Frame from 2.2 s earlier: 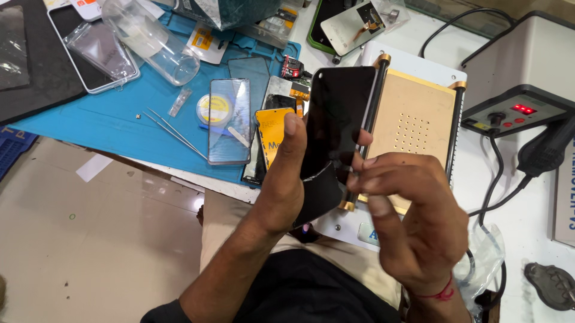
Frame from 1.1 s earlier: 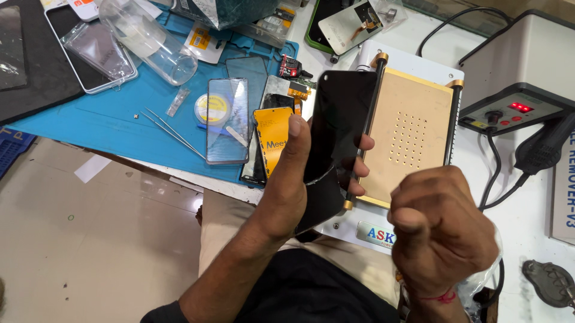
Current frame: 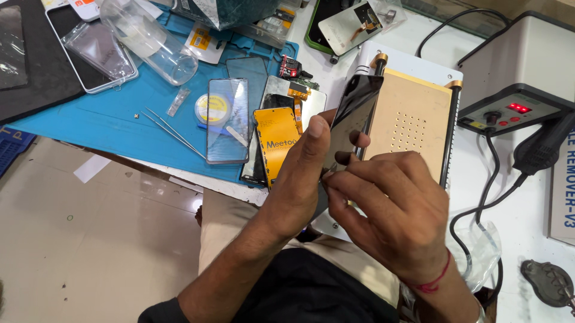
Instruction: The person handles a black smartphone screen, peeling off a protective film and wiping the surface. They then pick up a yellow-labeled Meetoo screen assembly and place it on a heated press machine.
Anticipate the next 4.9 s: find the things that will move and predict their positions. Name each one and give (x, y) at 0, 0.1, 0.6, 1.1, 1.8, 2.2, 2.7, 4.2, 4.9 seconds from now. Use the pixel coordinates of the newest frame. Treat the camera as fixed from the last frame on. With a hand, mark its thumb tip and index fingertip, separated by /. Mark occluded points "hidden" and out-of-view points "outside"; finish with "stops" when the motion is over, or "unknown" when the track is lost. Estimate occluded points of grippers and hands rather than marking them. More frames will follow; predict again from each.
black smartphone screen: (345, 139) (347, 139) (340, 137) (336, 134) (341, 133) (345, 138) (337, 143) (340, 138) (330, 129)
clear protective film: (324, 182) (325, 182) (324, 188) (324, 187) (328, 196) (330, 196) (333, 192) (333, 192) (331, 185)
left hand: (310, 121)/(355, 121) (311, 122)/(356, 125) (296, 126)/(353, 128) (295, 131)/(346, 130) (306, 142)/(348, 113) (299, 138)/(356, 126) (293, 126)/(355, 128) (295, 121)/(356, 123) (282, 117)/(354, 118)
right hand: (335, 188)/(337, 178) (336, 187)/(338, 177) (341, 205)/(349, 199) (352, 224)/(348, 174) (337, 226)/(341, 214) (313, 229)/(354, 246) (311, 231)/(367, 242) (316, 229)/(340, 226) (325, 225)/(322, 199)

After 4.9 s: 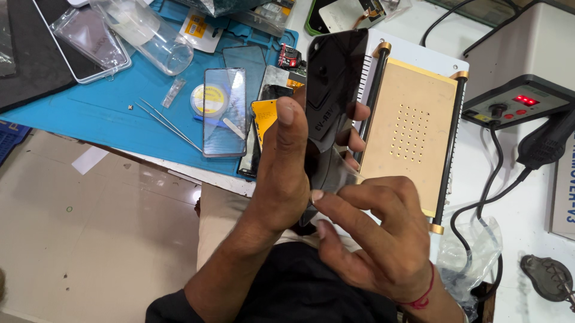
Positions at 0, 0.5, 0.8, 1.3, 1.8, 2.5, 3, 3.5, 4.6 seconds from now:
black smartphone screen: (331, 121) (334, 122) (332, 121) (328, 119) (338, 119) (339, 110) (337, 112) (335, 109) (343, 118)
clear protective film: (331, 179) (336, 185) (333, 183) (333, 191) (340, 189) (342, 184) (344, 187) (345, 182) (358, 186)
left hand: (279, 108)/(355, 109) (281, 106)/(356, 110) (277, 104)/(356, 109) (273, 98)/(358, 102) (280, 96)/(359, 100) (287, 98)/(360, 90) (284, 95)/(359, 87) (272, 85)/(363, 85) (292, 80)/(366, 101)
right hand: (324, 220)/(321, 195) (337, 237)/(335, 224) (319, 222)/(347, 246) (344, 240)/(370, 246) (325, 232)/(368, 265) (329, 221)/(378, 253) (323, 235)/(373, 254) (346, 210)/(375, 237) (353, 208)/(361, 212)

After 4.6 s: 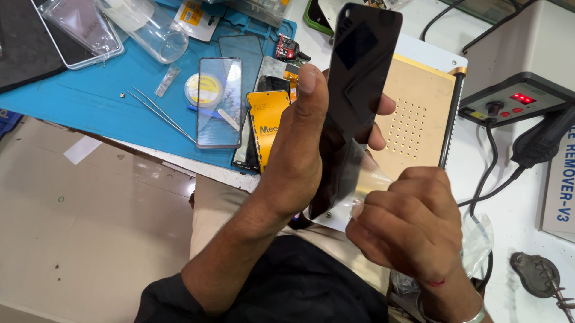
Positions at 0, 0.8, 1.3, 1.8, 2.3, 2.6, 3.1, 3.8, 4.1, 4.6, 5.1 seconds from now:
black smartphone screen: (352, 108) (356, 105) (353, 112) (359, 116) (360, 116) (355, 114) (346, 104) (357, 113) (346, 108) (348, 111) (338, 107)
clear protective film: (361, 179) (363, 178) (358, 177) (360, 184) (369, 187) (363, 184) (354, 176) (357, 187) (353, 184) (354, 198) (351, 200)
left hand: (303, 64)/(375, 92) (305, 60)/(385, 102) (300, 63)/(384, 106) (308, 71)/(381, 97) (313, 75)/(382, 88) (310, 81)/(375, 85) (293, 69)/(366, 79) (310, 74)/(379, 89) (286, 70)/(377, 92) (284, 66)/(381, 90) (273, 60)/(375, 89)
right hand: (355, 202)/(364, 205) (354, 202)/(371, 224) (368, 191)/(390, 218) (358, 210)/(387, 203) (345, 217)/(446, 189) (335, 209)/(402, 189) (328, 204)/(387, 172) (346, 187)/(380, 191) (354, 193)/(378, 203) (345, 217)/(378, 234) (333, 225)/(381, 221)

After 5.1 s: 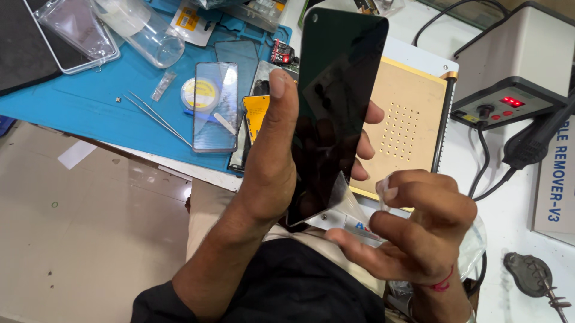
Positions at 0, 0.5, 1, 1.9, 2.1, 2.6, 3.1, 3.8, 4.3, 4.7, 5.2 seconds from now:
black smartphone screen: (332, 112) (340, 116) (344, 122) (331, 120) (333, 121) (295, 96) (298, 100) (289, 96) (276, 139) (261, 140) (283, 146)
clear protective film: (346, 203) (347, 198) (347, 200) (341, 199) (348, 201) (411, 221) (408, 173) (465, 248) hidden hidden hidden
left hand: (269, 68)/(368, 95) (279, 69)/(371, 98) (290, 76)/(373, 103) (271, 78)/(362, 98) (271, 79)/(365, 96) (222, 58)/(331, 79) (221, 69)/(327, 85) (252, 94)/(306, 92) (337, 110)/(335, 110) (294, 105)/(303, 111) (308, 130)/(302, 114)
right hand: (328, 228)/(375, 224) (345, 211)/(366, 242) (340, 212)/(368, 242) (324, 233)/(383, 236) (323, 234)/(390, 225) (336, 247)/(404, 222) (375, 223)/(397, 198) (485, 285)/(469, 259) outside (510, 314)/(479, 308) (513, 287)/(476, 295)

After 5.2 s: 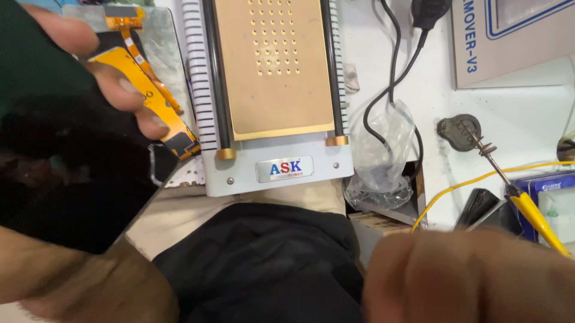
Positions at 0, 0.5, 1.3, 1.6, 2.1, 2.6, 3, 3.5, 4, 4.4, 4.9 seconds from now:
black smartphone screen: (67, 139) (55, 120) (109, 135) (104, 131) (103, 136) (75, 140) (111, 64) (86, 59) (50, 67) (63, 79) (106, 74)
clear protective film: hidden hidden (466, 107) (472, 104) (475, 104) (444, 111) hidden hidden hidden hidden hidden
left hand: (75, 104)/(94, 74) (17, 77)/(92, 68) (86, 65)/(152, 57) (68, 63)/(155, 60) (50, 61)/(161, 63) (54, 47)/(194, 59) outside/(158, 33) outside/(139, 28) outside/(82, 73) outside/(116, 68) outside/(164, 48)
right hand: (436, 188)/(406, 205) (445, 108)/(447, 99) (465, 102)/(470, 89) (472, 103)/(463, 83) (485, 102)/(459, 93) (474, 110)/(455, 94) (471, 113)/(463, 121) (458, 109)/(454, 98) (454, 102)/(456, 96) (455, 107)/(456, 91) (376, 135)/(369, 126)

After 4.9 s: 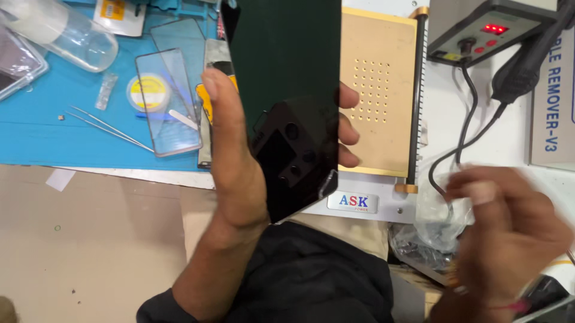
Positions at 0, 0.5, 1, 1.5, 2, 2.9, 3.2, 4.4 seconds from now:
black smartphone screen: (289, 99) (291, 109) (369, 211) (408, 234) (218, 101) (246, 97) (232, 94) (227, 99)
clear protective film: hidden (334, 185) (331, 182) (328, 179) (325, 176) (312, 190) (314, 181) (316, 210)
left hand: (194, 75)/(326, 86) (184, 147)/(334, 105) outside/(366, 103) outside/(417, 141) (76, 174)/(276, 75) (118, 102)/(288, 89) (112, 112)/(276, 88) (108, 105)/(278, 91)
right hand: (470, 183)/(463, 175) (345, 179)/(352, 163) (366, 172)/(371, 146) (342, 169)/(355, 149) (341, 177)/(345, 176) (352, 220)/(381, 146) (339, 185)/(355, 151) (340, 230)/(367, 175)

